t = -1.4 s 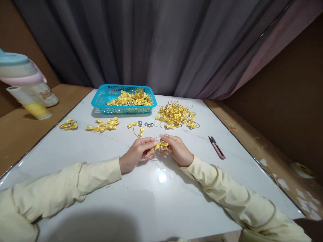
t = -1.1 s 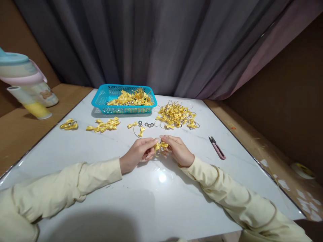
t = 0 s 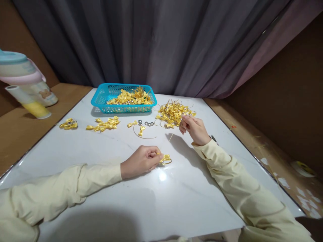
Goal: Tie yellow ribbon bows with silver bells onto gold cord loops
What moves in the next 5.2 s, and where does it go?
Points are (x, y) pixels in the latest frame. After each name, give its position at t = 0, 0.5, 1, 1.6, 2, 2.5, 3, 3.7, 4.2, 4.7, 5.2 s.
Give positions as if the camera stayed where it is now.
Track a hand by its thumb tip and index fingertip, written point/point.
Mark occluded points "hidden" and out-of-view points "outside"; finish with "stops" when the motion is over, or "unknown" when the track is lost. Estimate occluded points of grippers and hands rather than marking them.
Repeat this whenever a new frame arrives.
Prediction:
yellow ribbon bow with bell on gold cord loop: (165, 159) (170, 166) (168, 173) (164, 158) (164, 158) (164, 158) (166, 157) (167, 160) (167, 162) (168, 159) (169, 160)
left hand: (166, 155)/(159, 163) (166, 165)/(161, 170) (171, 166)/(161, 173) (167, 152)/(161, 163) (166, 151)/(159, 162) (167, 151)/(166, 166) (166, 156)/(161, 166) (166, 159)/(161, 168) (167, 159)/(160, 170) (166, 153)/(163, 168) (170, 162)/(173, 158)
right hand: (183, 115)/(187, 128) (170, 128)/(168, 128) (169, 169)/(166, 166) (167, 159)/(170, 156) (168, 156)/(170, 158) (168, 153)/(170, 156) (175, 154)/(170, 158) (180, 159)/(175, 164) (180, 157)/(174, 161) (176, 151)/(172, 158) (170, 152)/(167, 150)

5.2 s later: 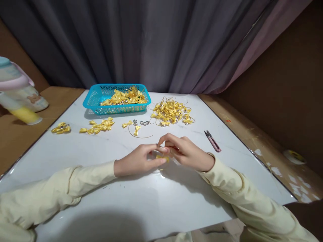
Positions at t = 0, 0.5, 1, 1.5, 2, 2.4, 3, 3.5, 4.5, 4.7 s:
yellow ribbon bow with bell on gold cord loop: (163, 157) (157, 159) (155, 149) (156, 146) (154, 146) (153, 147) (153, 147) (154, 148) (154, 155) (149, 151)
pink thread snips with black blades: (212, 141) (210, 141) (209, 136) (167, 155) (161, 150) (161, 149) (158, 149) (157, 149) (200, 147) (200, 147)
left hand: (165, 159)/(168, 155) (163, 149)/(166, 156) (156, 141)/(161, 144) (156, 140)/(162, 141) (156, 139)/(163, 140) (155, 138)/(162, 137) (157, 140)/(162, 143) (157, 141)/(162, 146) (143, 144)/(127, 150) (142, 139)/(139, 145)
right hand: (164, 149)/(161, 148) (200, 133)/(205, 133) (215, 140)/(214, 143) (167, 155)/(167, 154) (161, 150)/(163, 156) (161, 148)/(161, 154) (160, 149)/(160, 152) (161, 148)/(159, 151) (163, 156)/(158, 157) (156, 147)/(149, 149)

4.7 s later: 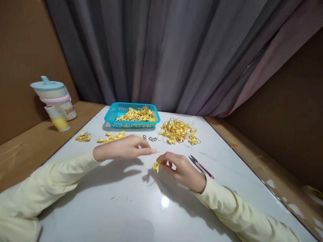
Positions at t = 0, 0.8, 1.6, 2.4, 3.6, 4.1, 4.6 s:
yellow ribbon bow with bell on gold cord loop: (156, 166) (158, 158) (158, 158) (157, 155) (157, 155) (164, 152) hidden
left hand: (153, 154)/(149, 159) (161, 162)/(160, 161) (157, 164)/(160, 159) (158, 157)/(158, 158) (158, 157)/(154, 161) (160, 157)/(162, 154) (157, 203)/(153, 205)
right hand: (163, 163)/(157, 165) (163, 155)/(161, 156) (170, 158)/(159, 153) (166, 156)/(162, 157) (166, 156)/(165, 150) (172, 147)/(173, 145) (181, 123)/(178, 120)

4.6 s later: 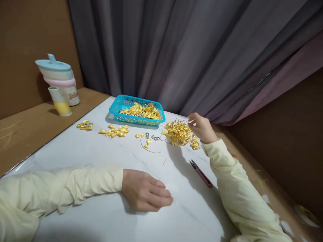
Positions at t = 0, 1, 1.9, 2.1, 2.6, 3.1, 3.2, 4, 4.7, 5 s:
short piece of gold cord: (165, 161) (164, 159) (163, 167) (163, 164) (158, 169) (156, 175) (155, 177) (157, 158) (158, 167) hidden
left hand: (156, 205)/(152, 205) (161, 161)/(163, 153) (162, 164)/(160, 172) (162, 158)/(162, 169) (160, 168)/(160, 172) (161, 172)/(161, 178) (161, 173)/(161, 179) (160, 153)/(162, 155) (158, 158)/(157, 159) (161, 191)/(171, 178)
right hand: (188, 126)/(185, 122) (163, 156)/(168, 157) (170, 176)/(168, 178) (172, 169)/(172, 172) (179, 159)/(177, 163) (178, 157)/(173, 157) (178, 159)/(173, 156) (168, 162)/(165, 162) (160, 171)/(162, 175) (163, 180)/(160, 183)

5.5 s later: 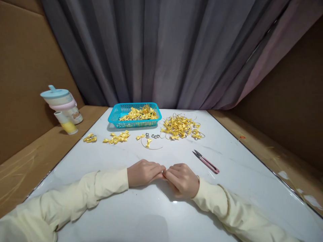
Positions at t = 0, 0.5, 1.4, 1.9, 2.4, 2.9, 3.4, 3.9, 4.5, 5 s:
left hand: (163, 174)/(166, 173) (163, 171)/(163, 174) (163, 161)/(167, 159) (164, 170)/(165, 168) (163, 163)/(163, 166) (163, 162)/(162, 165) (161, 161)/(163, 163) (160, 162)/(163, 160) (160, 160)/(162, 158) (162, 159)/(162, 161)
right hand: (169, 177)/(168, 184) (172, 173)/(167, 176) (171, 164)/(168, 169) (169, 166)/(168, 170) (166, 165)/(161, 166) (166, 164)/(168, 170) (162, 164)/(159, 165) (164, 160)/(156, 162) (165, 159)/(160, 161) (167, 160)/(164, 160)

